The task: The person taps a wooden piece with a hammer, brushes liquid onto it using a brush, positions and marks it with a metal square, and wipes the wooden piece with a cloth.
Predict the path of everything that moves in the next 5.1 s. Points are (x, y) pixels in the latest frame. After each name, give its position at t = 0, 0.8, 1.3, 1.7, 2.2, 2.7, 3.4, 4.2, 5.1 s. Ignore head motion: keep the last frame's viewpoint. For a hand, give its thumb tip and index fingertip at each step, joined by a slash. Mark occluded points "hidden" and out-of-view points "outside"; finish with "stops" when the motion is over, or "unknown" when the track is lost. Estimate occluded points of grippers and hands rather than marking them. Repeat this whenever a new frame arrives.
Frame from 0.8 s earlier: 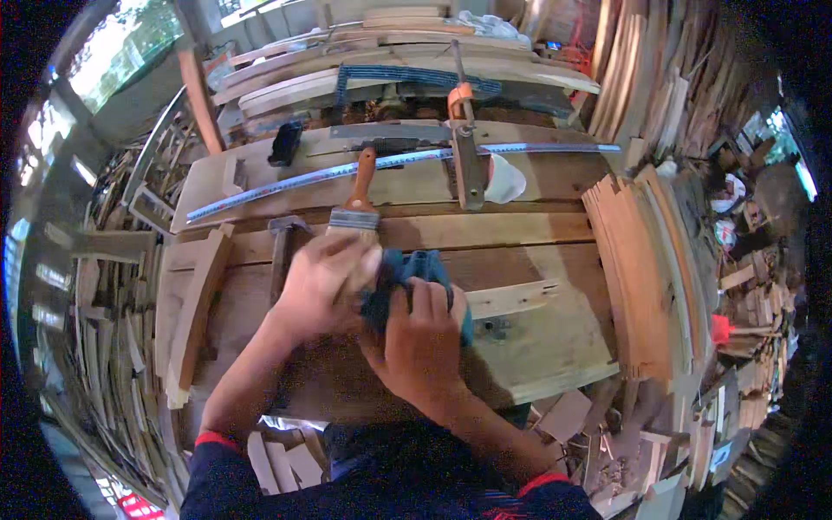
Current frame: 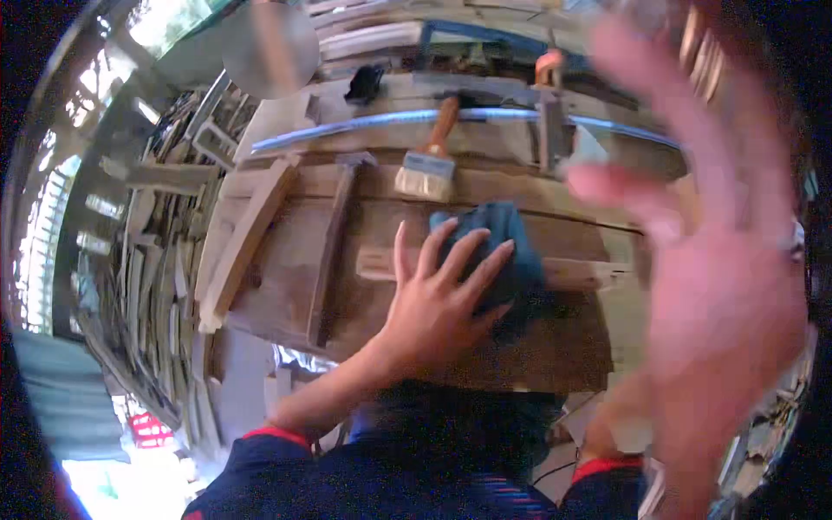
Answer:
dark teal cloth: (494, 260) (409, 248) (427, 248) (410, 243) (402, 241) (416, 249) (464, 258) (459, 261) (454, 247)
left hand: (503, 307)/(508, 245) (456, 296)/(416, 239) (466, 281)/(441, 236) (461, 275)/(422, 225) (461, 275)/(416, 233) (468, 275)/(432, 235) (506, 298)/(483, 249) (488, 312)/(479, 258) (486, 303)/(470, 244)
right hand: (596, 338)/(631, 122) (474, 242)/(466, 165) (535, 285)/(555, 249) (528, 288)/(558, 253) (535, 289)/(562, 253) (539, 293)/(561, 254) (549, 274)/(573, 231) unknown

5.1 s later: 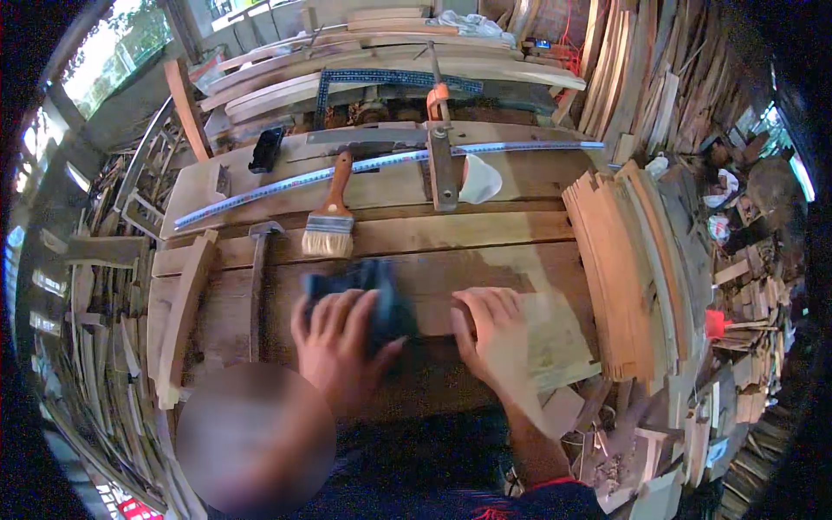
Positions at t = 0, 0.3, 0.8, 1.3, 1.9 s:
dark teal cloth: (358, 299) (401, 301) (430, 308) (474, 301) (502, 303)
left hand: (397, 343)/(370, 294) (434, 342)/(418, 289) (440, 345)/(443, 291) (380, 360)/(383, 317) (366, 346)/(371, 317)
right hand: (458, 310)/(462, 295) (456, 302)/(457, 292) (453, 305)/(459, 270) (470, 324)/(489, 294) (498, 306)/(511, 291)

